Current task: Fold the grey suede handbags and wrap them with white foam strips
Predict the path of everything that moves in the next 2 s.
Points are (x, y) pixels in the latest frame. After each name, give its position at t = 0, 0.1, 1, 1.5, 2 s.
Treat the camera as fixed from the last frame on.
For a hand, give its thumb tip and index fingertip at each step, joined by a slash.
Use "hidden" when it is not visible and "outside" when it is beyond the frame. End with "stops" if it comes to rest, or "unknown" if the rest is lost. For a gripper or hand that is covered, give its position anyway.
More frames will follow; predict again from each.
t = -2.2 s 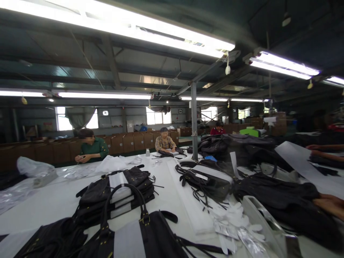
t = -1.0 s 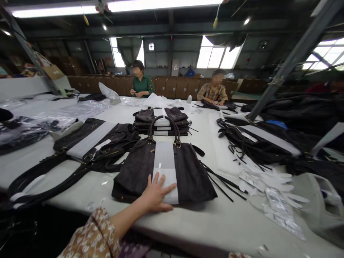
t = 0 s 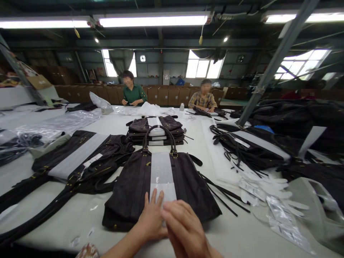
right hand: (172, 229)/(163, 216) (173, 195)/(164, 185) (169, 166)/(165, 164) (174, 189)/(166, 183) (176, 193)/(168, 190)

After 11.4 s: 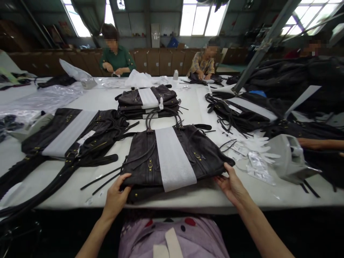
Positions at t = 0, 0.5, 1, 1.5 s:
grey suede handbag wrapped with a white foam strip: (174, 158) (164, 157) (164, 156) (163, 154)
left hand: (130, 181)/(128, 173) (126, 190)/(105, 166) (129, 189)/(115, 172) (130, 180)/(128, 175)
right hand: (222, 162)/(221, 163) (210, 170)/(221, 157) (131, 179)/(129, 172) (135, 173)/(128, 172)

